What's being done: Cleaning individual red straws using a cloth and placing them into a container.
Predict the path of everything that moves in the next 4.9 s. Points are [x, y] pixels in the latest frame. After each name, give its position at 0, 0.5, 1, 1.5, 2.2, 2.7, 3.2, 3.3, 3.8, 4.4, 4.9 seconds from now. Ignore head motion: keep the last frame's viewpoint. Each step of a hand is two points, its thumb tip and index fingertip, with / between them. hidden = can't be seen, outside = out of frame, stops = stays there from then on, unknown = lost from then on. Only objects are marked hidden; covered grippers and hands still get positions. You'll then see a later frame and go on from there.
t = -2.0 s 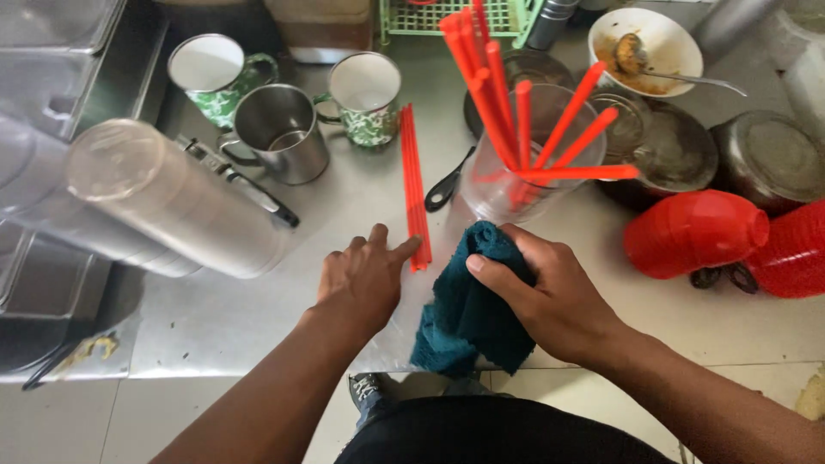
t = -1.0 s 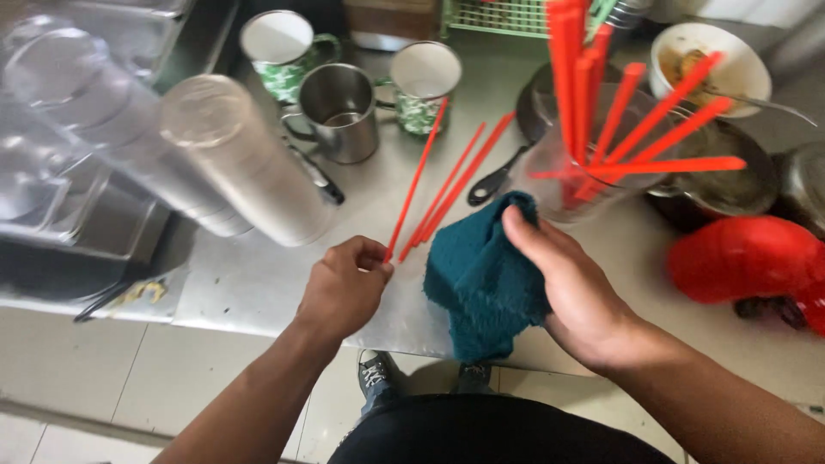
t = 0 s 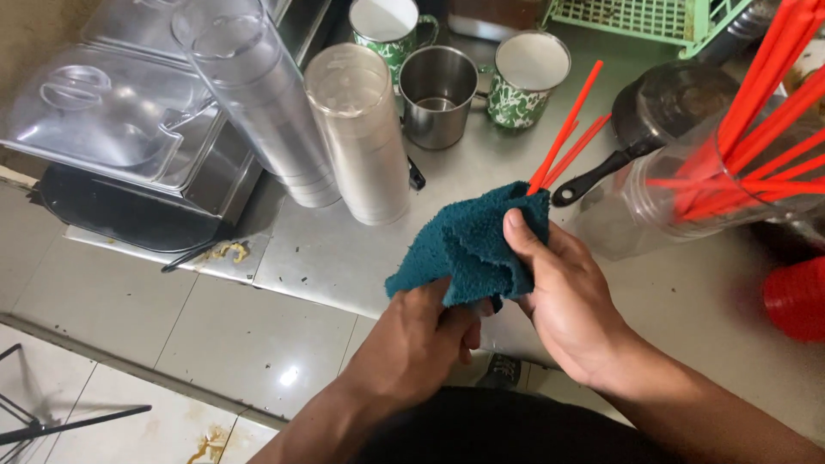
teal cloth: [470, 247] [493, 212] [484, 197] [502, 199] [512, 198] [504, 250] [521, 278] [525, 279] [549, 295] [566, 309] [557, 305]
red straw: [548, 168] [484, 253] [510, 204] [528, 204] [551, 193] [529, 195] [452, 202] [435, 206] [464, 211] [471, 217] [433, 208]
left hand: [474, 306]/[482, 305] [416, 333]/[412, 356] [452, 303]/[459, 316] [463, 299]/[468, 319] [500, 296]/[499, 304] [453, 293]/[456, 295] [458, 159]/[475, 210] [423, 163]/[451, 215] [495, 207]/[489, 217] [510, 220]/[506, 221] [455, 210]/[437, 183]
right hand: [518, 217]/[484, 233] [561, 159]/[531, 162] [541, 143]/[508, 150] [557, 154]/[521, 163] [570, 154]/[533, 160] [520, 222]/[502, 226] [507, 269]/[504, 255] [511, 271]/[503, 252] [538, 283]/[527, 267] [560, 293]/[542, 282] [548, 285]/[532, 274]

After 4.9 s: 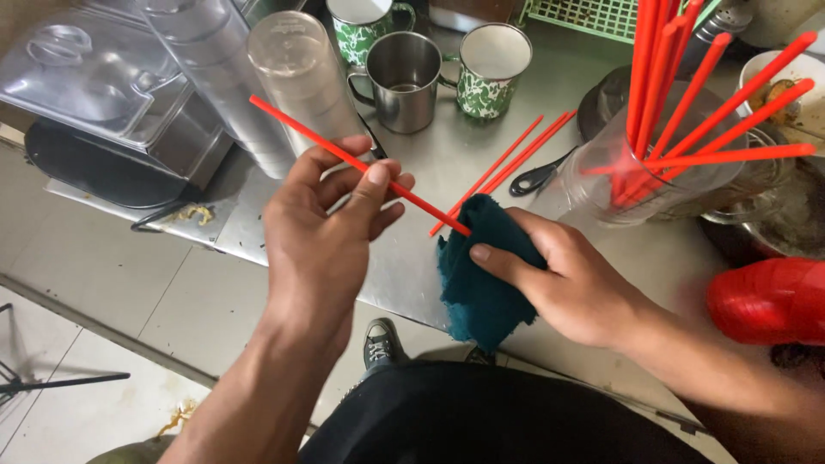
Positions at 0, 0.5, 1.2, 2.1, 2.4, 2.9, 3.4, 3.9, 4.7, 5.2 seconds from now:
teal cloth: [487, 273] [460, 273] [466, 263] [481, 256] [482, 221] [432, 193] [437, 190] [447, 189] [432, 198] [412, 195]
red straw: [365, 168] [342, 166] [385, 170] [390, 94] [441, 59] [457, 163] [447, 180] [477, 162] [454, 168] [429, 170]
left hand: [378, 167]/[369, 144] [355, 164]/[350, 154] [410, 172]/[401, 174] [425, 124]/[432, 149] [404, 148]/[416, 166] [400, 235]/[404, 201] [386, 217]/[391, 240] [412, 227]/[419, 245] [388, 236]/[393, 254] [362, 224]/[366, 253]
right hand: [476, 252]/[469, 244] [447, 255]/[436, 245] [457, 246]/[459, 240] [487, 226]/[479, 225] [539, 178]/[484, 198] [462, 155]/[449, 163] [471, 153]/[456, 160] [479, 155]/[459, 160] [459, 160]/[446, 160] [438, 160]/[426, 163]

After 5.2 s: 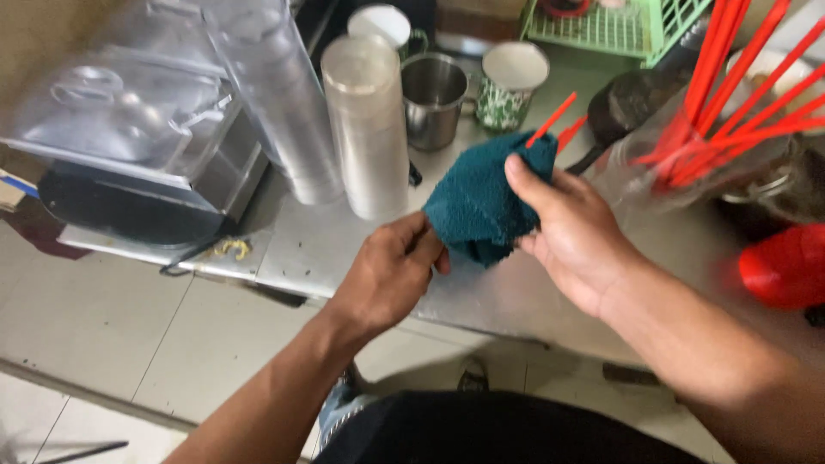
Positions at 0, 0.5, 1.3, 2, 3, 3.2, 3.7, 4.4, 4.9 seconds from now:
teal cloth: [487, 197] [494, 192] [465, 209] [486, 206] [508, 260] [500, 270] [511, 264] [529, 257] [541, 261]
red straw: [505, 171] [485, 206] [490, 175] [522, 171] [388, 174] [378, 185] [377, 193] [397, 149] [536, 114]
left hand: [440, 230]/[442, 259] [428, 261]/[430, 277] [430, 238]/[427, 231] [470, 243]/[470, 251] [364, 134]/[379, 152] [356, 147]/[369, 182] [334, 158]/[356, 175] [363, 99]/[380, 130] outside/[430, 1]
right hand: [521, 160]/[493, 168] [536, 148]/[516, 152] [486, 182]/[468, 186] [514, 183]/[494, 186] [497, 257]/[494, 230] [490, 266]/[496, 242] [502, 257]/[500, 225] [531, 247]/[531, 230] [557, 248]/[550, 236]

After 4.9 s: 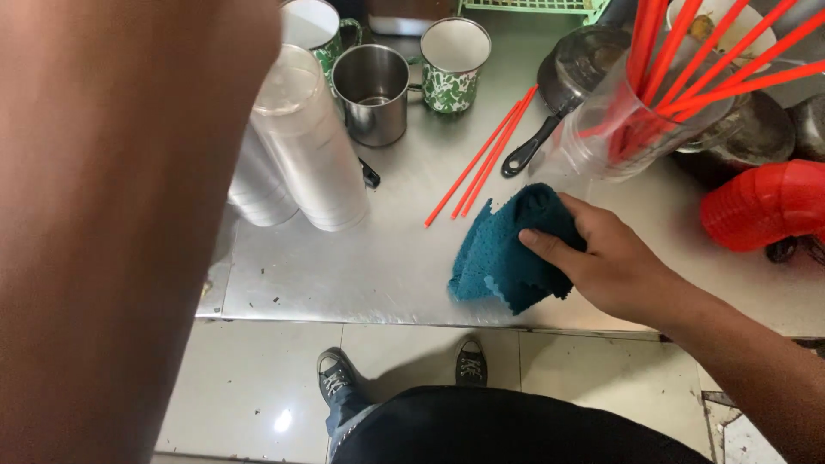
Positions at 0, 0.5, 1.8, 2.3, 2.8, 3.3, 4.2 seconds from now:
teal cloth: [513, 250] [518, 252] [516, 240] [493, 203] [470, 197] [472, 194] [483, 189]
red straw: [479, 105] [651, 32] hidden hidden hidden hidden hidden
red straw: [473, 164] [473, 164] [440, 181] [480, 127] [498, 193] [471, 212] [478, 225]
left hand: outside outside [388, 248]/[383, 223] [425, 241]/[432, 236] [428, 290]/[435, 287] [386, 293]/[395, 290] [392, 307]/[398, 311]
right hand: [527, 236]/[519, 222] [523, 242]/[522, 231] [528, 223]/[522, 227] [538, 158]/[494, 179] [509, 159]/[485, 161] [511, 160]/[490, 157] [530, 154]/[510, 155]

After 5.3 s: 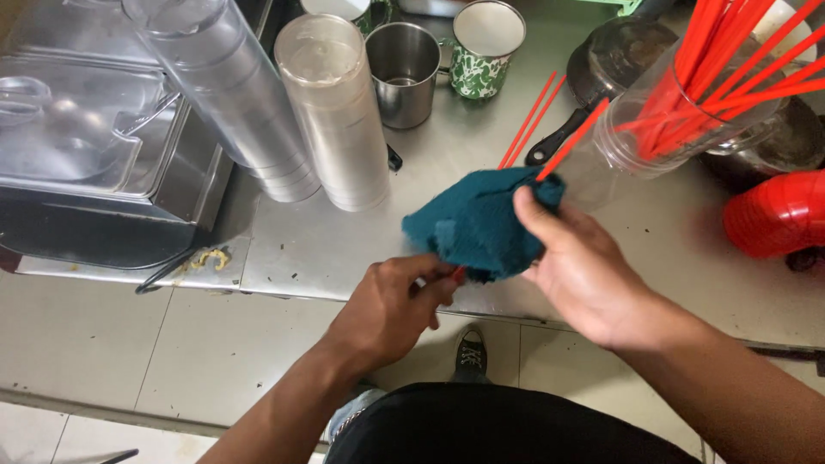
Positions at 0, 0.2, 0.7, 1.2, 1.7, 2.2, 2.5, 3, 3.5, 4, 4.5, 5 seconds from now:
teal cloth: [485, 222] [496, 217] [482, 235] [495, 261] [497, 255] [493, 249] [501, 251] [503, 263] [506, 264] [516, 251] [500, 251] [504, 263]
red straw: [528, 189] [515, 214] [517, 164] [455, 210] [390, 189] [430, 202] [386, 219] [393, 245] [438, 251] [419, 233] [440, 225] [425, 238]
left hand: [450, 282]/[451, 294] [432, 302]/[437, 308] [423, 241]/[421, 236] [420, 179]/[422, 190] [354, 158]/[359, 193] [395, 184]/[405, 188] [335, 204]/[352, 219] [350, 247]/[356, 254] [395, 252]/[387, 260] [349, 242]/[350, 246] [393, 227]/[382, 234] [384, 233]/[372, 245]
right hand: [529, 190]/[497, 190] [541, 187]/[506, 186] [497, 213]/[488, 215] [485, 256]/[477, 229] [490, 249]/[492, 223] [485, 241]/[485, 216] [498, 246]/[500, 223] [496, 261]/[496, 227] [490, 266]/[490, 224] [504, 247]/[517, 222] [477, 244]/[504, 222] [488, 256]/[515, 235]

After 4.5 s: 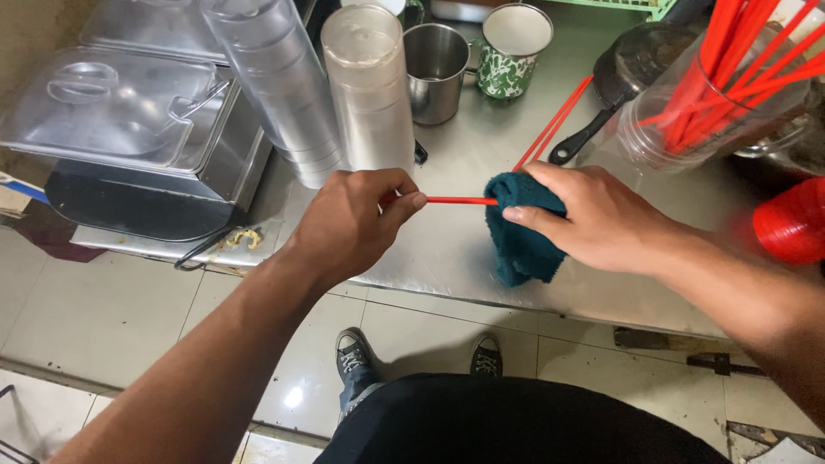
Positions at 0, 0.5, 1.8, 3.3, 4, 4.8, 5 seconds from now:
teal cloth: [523, 227] [527, 239] [508, 189] [481, 179] [497, 155] [467, 169] [494, 153]
red straw: [467, 200] [452, 212] [527, 142] [509, 158] [495, 157] [509, 135] [479, 166]
left hand: [422, 198]/[411, 207] [414, 204]/[401, 218] [457, 246]/[459, 248] [420, 235]/[426, 243] [413, 228]/[423, 230] [426, 225]/[433, 232] [391, 240]/[403, 239]
right hand: [502, 218]/[528, 200] [513, 231]/[538, 213] [521, 149]/[508, 159] [514, 144]/[498, 146] [536, 113]/[521, 117] [497, 134]/[480, 138] [532, 107]/[515, 107]

